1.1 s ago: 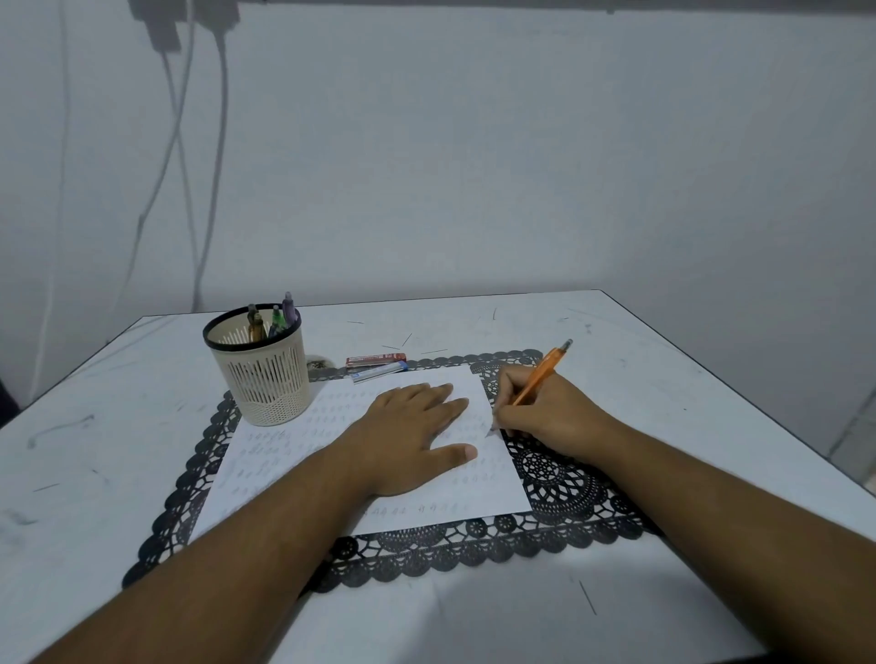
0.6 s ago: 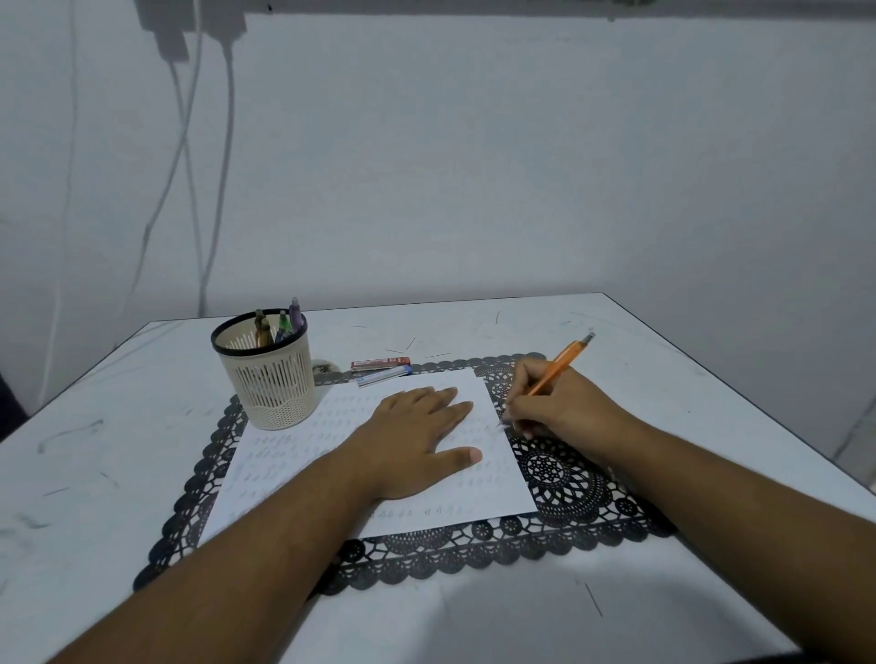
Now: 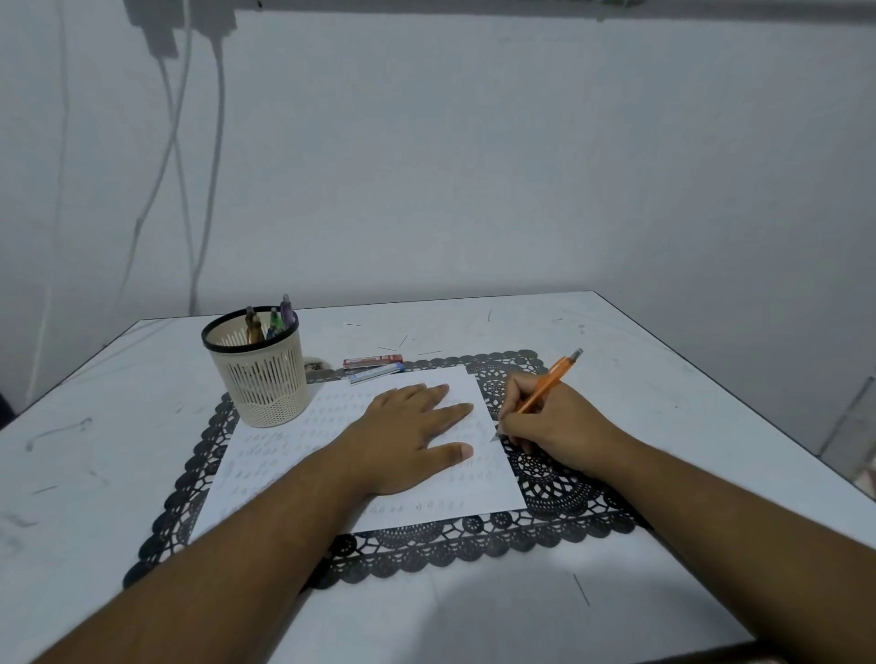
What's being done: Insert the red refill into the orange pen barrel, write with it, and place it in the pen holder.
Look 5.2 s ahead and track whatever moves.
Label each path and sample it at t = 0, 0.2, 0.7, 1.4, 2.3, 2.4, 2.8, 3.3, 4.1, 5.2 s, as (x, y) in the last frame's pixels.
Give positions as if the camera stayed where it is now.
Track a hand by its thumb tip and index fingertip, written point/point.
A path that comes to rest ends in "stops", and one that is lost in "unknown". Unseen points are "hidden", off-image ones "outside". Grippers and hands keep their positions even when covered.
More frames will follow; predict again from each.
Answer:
orange pen: (539, 390) (540, 391) (541, 393) (541, 400) (547, 396) (547, 395) (542, 400) (541, 402) (545, 405) (277, 233)
left hand: (467, 443)/(471, 398) (467, 444)/(472, 398) (467, 444)/(472, 398) (468, 444)/(472, 398) (467, 444)/(472, 398) (468, 444)/(472, 398) (466, 443)/(469, 397) (467, 444)/(471, 398) (471, 446)/(473, 400) (276, 388)/(232, 338)
right hand: (502, 425)/(510, 422) (503, 427)/(514, 425) (504, 426)/(515, 425) (501, 438)/(515, 433) (503, 432)/(517, 428) (508, 430)/(522, 427) (505, 439)/(518, 434) (503, 440)/(516, 436) (504, 446)/(521, 440) (275, 234)/(288, 210)

